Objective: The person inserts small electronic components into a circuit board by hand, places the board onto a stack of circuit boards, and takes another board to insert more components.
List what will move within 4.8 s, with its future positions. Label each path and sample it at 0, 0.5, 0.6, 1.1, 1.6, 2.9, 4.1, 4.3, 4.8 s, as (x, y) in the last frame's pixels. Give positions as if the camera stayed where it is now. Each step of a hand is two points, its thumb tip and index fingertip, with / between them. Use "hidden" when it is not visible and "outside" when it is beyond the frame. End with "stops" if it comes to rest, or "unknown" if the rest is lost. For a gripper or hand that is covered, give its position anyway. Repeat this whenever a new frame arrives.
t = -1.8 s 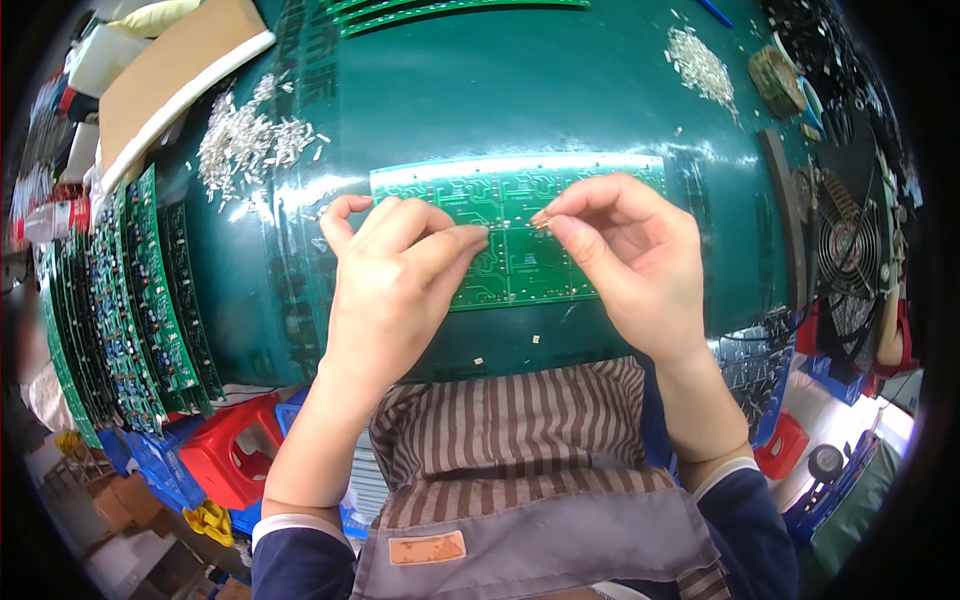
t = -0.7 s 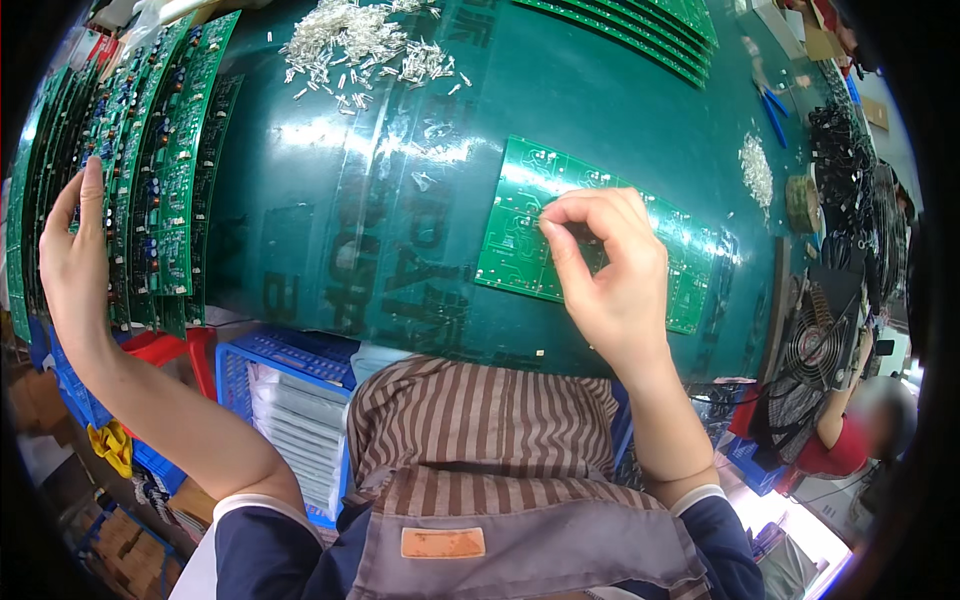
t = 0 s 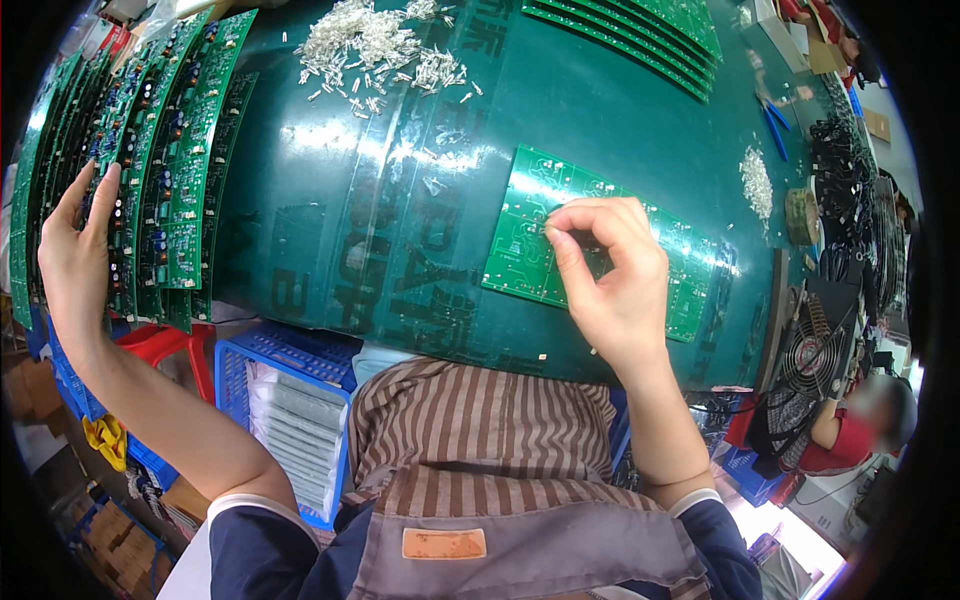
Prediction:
green circuit board panel: (615, 246) (615, 246) (615, 246) (639, 217) outside outside outside hidden hidden
green circuit board panel: hidden (99, 152) (86, 165) (186, 89) (542, 238) (604, 280) (604, 280) (598, 284) (586, 282)
left hand: (106, 175)/(84, 168) (74, 165)/(69, 164) (51, 164)/(49, 167) (67, 153)/(84, 108) (497, 283)/(510, 254) (462, 109)/(472, 85) (514, 277)/(528, 221) (519, 289)/(510, 212) (453, 100)/(433, 83)
right hand: (556, 235)/(563, 230) (570, 245)/(565, 220) (584, 287)/(616, 203) (622, 310)/(653, 152) (639, 14)/outside (721, 107)/(737, 118) (715, 227)/(723, 233) (714, 224)/(719, 221) (637, 232)/(638, 220)

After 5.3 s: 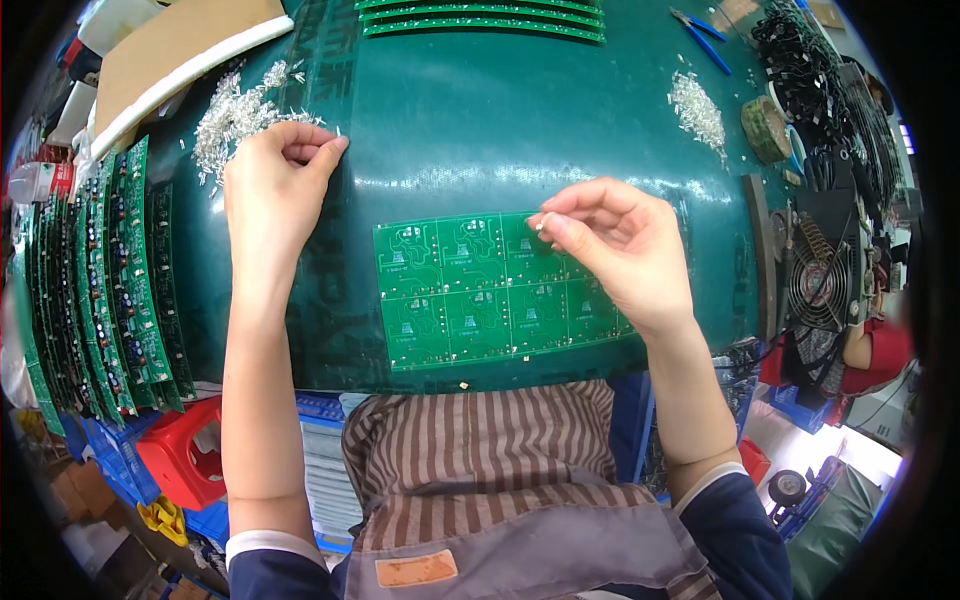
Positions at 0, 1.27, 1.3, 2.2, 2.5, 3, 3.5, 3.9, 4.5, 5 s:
left hand: (336, 141)/(319, 142) (466, 222)/(472, 210) (466, 223)/(472, 210) (457, 213)/(462, 202) (459, 211)/(457, 201) (455, 212)/(453, 202) (458, 216)/(465, 206) (453, 219)/(461, 209) (446, 222)/(450, 204) (323, 135)/(318, 127)
right hand: (545, 220)/(539, 208) (559, 215)/(564, 210) (557, 216)/(564, 211) (660, 99)/(666, 97) (666, 138)/(669, 134) (651, 181)/(649, 174) (613, 211)/(615, 205) (605, 211)/(608, 209) stops

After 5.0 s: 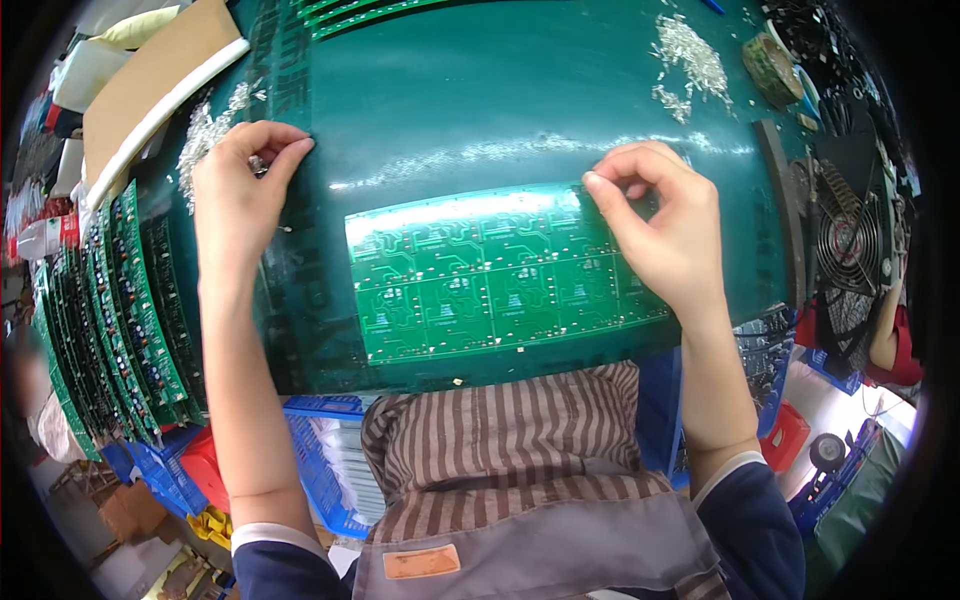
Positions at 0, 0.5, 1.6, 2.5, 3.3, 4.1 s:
left hand: (297, 146)/(291, 139) (321, 173)/(319, 164) (379, 230)/(378, 214) (376, 217)/(368, 209) (374, 209)/(357, 216) (369, 209)/(358, 215)
right hand: (592, 181)/(604, 177) (598, 182)/(607, 180) (601, 190)/(608, 179) (685, 84)/(683, 72) (646, 204)/(645, 195) (638, 204)/(640, 192)

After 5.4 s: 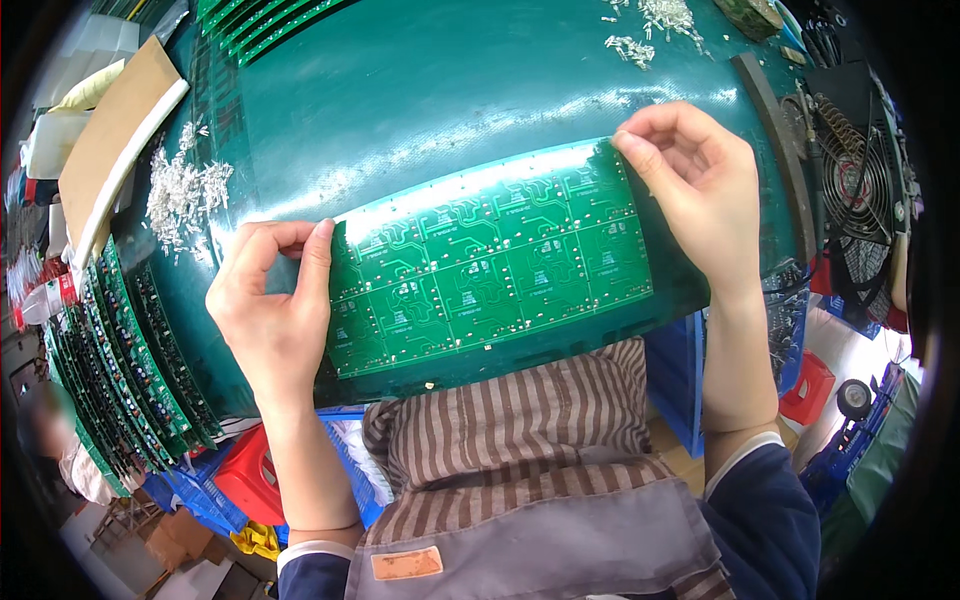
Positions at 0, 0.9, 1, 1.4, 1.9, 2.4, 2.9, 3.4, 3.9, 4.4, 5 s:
left hand: (323, 225)/(307, 234) (319, 237)/(310, 231) (321, 238)/(314, 229) (278, 219)/(267, 210) (225, 196)/(219, 200) (227, 191)/(222, 194) (212, 195)/(206, 198) (219, 219)/(211, 207) (213, 234)/(203, 220) (431, 284)/(437, 273) (417, 283)/(418, 274)
right hand: (620, 140)/(618, 133) (605, 138)/(607, 133) (608, 140)/(612, 134) (620, 149)/(625, 145) (606, 143)/(597, 126) (621, 50)/(629, 39) (655, 121)/(628, 106) (530, 236)/(529, 228) (515, 245)/(514, 243) (515, 243)/(515, 238) (517, 248)/(516, 246)

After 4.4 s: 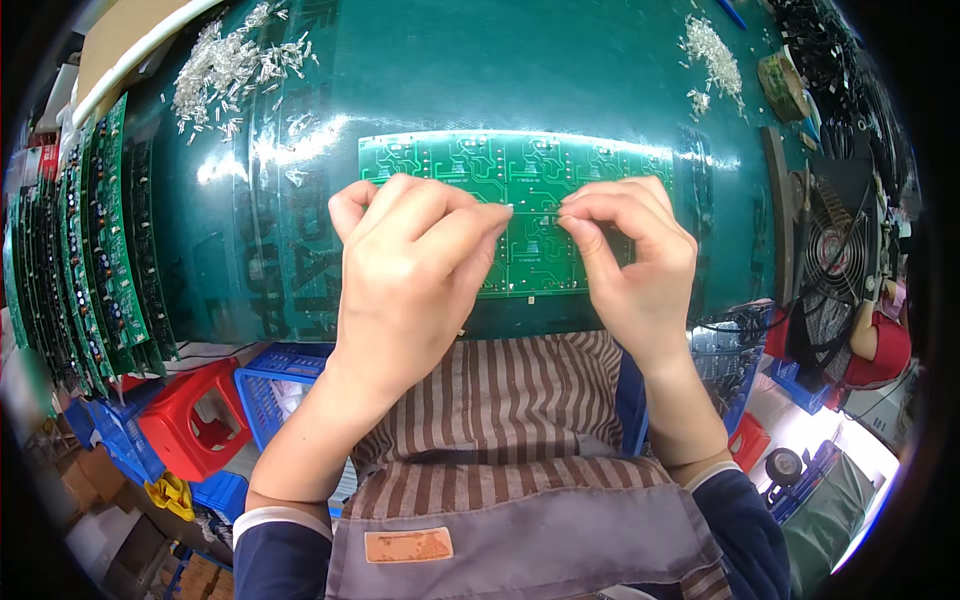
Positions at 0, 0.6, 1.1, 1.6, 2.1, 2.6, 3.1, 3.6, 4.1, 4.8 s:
left hand: (484, 231)/(500, 219) (470, 226)/(480, 216) (467, 225)/(471, 219) (457, 231)/(458, 222) (452, 221)/(439, 227) (463, 227)/(455, 232) (463, 236)/(461, 225) (337, 131)/(323, 127) (282, 118)/(278, 115) (329, 181)/(337, 160)
right hand: (567, 216)/(573, 209) (570, 220)/(575, 216) (560, 232)/(565, 224) (710, 126)/(716, 113) (709, 127)/(716, 124) (723, 154)/(719, 138) (692, 175)/(697, 166) (704, 186)/(705, 176) (614, 230)/(610, 213) (619, 220)/(627, 214)

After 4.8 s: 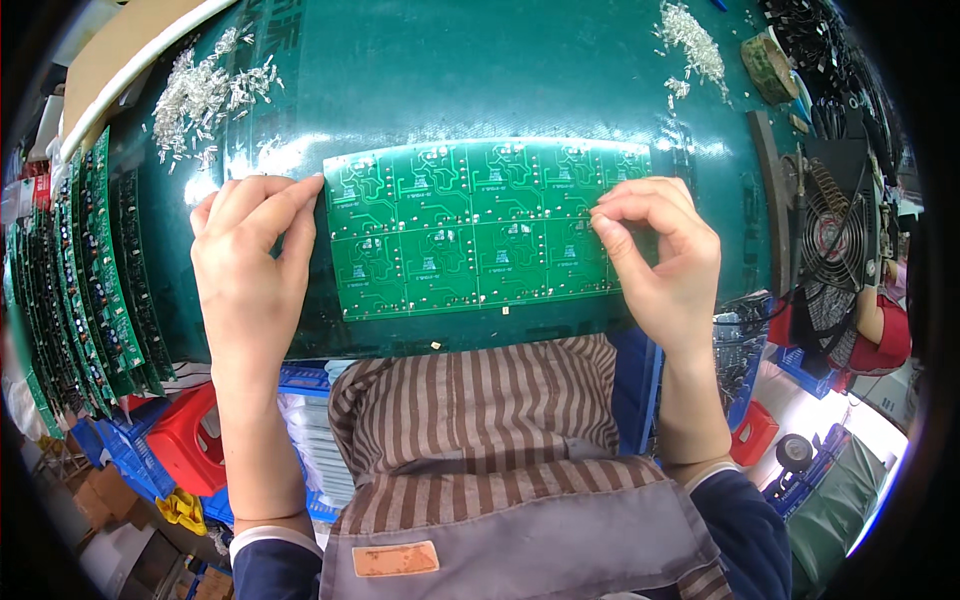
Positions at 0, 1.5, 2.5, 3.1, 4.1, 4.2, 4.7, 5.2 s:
left hand: (302, 202)/(308, 181) (361, 246)/(362, 234) (364, 252)/(364, 243) (358, 257)/(364, 245) (363, 255)/(365, 238) (362, 257)/(365, 236) (366, 262)/(363, 236) (370, 263)/(368, 237)
right hand: (599, 220)/(605, 214) (696, 144)/(701, 127) (692, 165)/(694, 165) (658, 218)/(659, 217) (647, 214)/(659, 212) (648, 214)/(658, 210) (647, 216)/(658, 215) (649, 217)/(655, 218)

